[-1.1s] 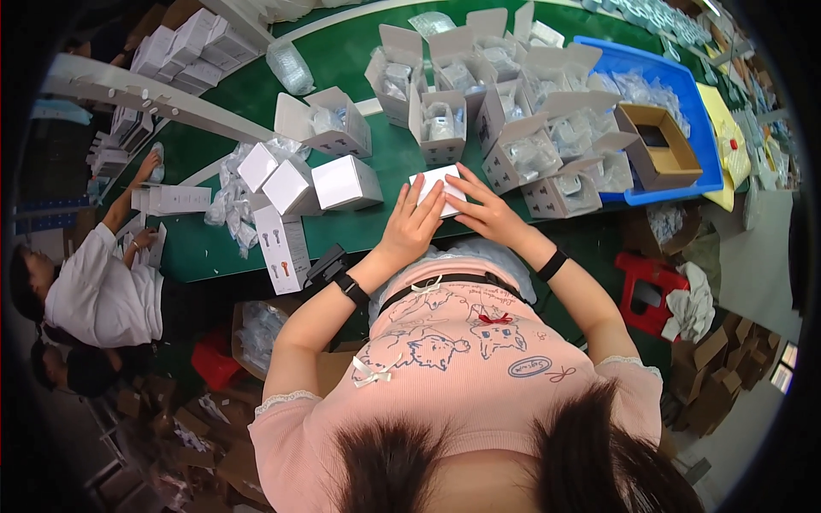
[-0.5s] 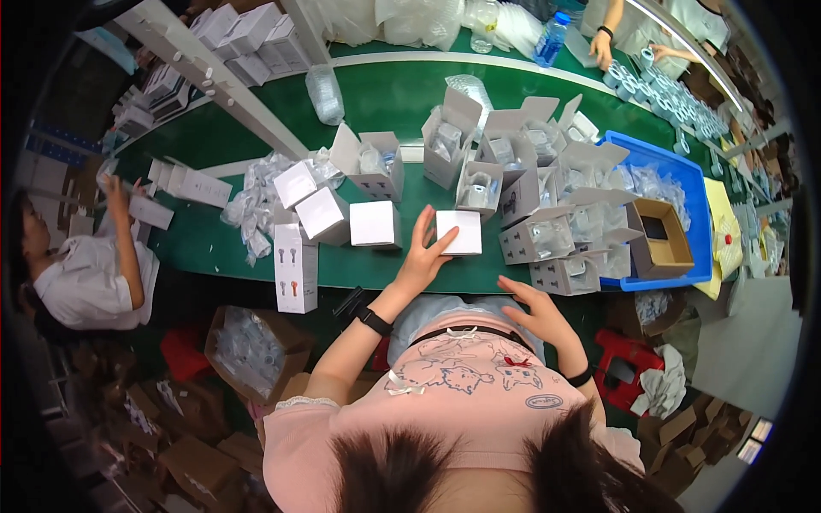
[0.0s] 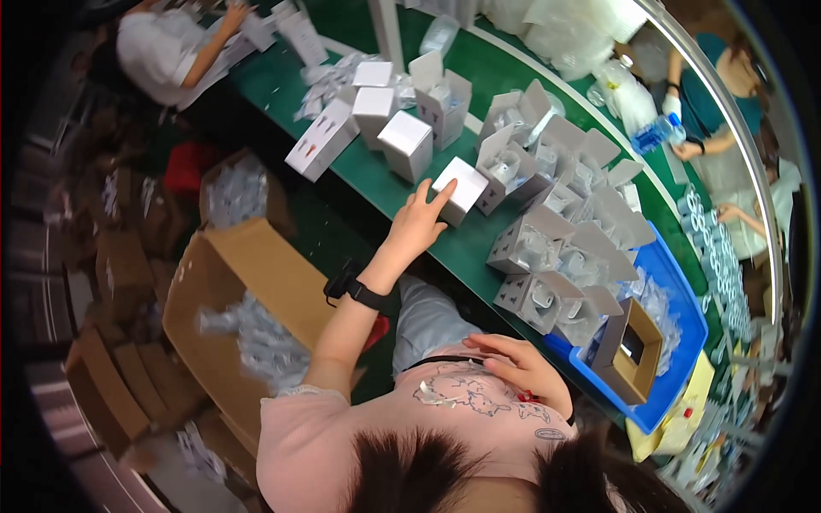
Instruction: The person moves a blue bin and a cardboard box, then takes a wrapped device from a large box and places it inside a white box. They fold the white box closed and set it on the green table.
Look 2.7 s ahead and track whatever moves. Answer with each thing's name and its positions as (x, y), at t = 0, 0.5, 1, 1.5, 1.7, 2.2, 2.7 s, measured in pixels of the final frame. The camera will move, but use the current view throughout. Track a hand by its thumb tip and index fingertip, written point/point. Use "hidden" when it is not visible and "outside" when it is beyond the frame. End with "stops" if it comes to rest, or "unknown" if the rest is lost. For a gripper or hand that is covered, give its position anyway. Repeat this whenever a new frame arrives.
white box with printed product pictures: (322, 139) (322, 139) (383, 229) (228, 407) (206, 445) (195, 438) (191, 406)
plastic-wrapped device: hidden hidden hidden hidden hidden (306, 329) (286, 348)
left hand: (437, 225)/(448, 185) (325, 165)/(298, 141) (391, 303)/(325, 275) (272, 428)/(215, 427) (231, 445)/(196, 460) (233, 441)/(207, 457) (200, 407)/(164, 423)
right hand: (488, 362)/(474, 334) (473, 379)/(461, 358) (392, 287)/(391, 255) (302, 402)/(266, 365) (272, 345)/(271, 336) (323, 338)/(322, 332) (266, 346)/(265, 334)

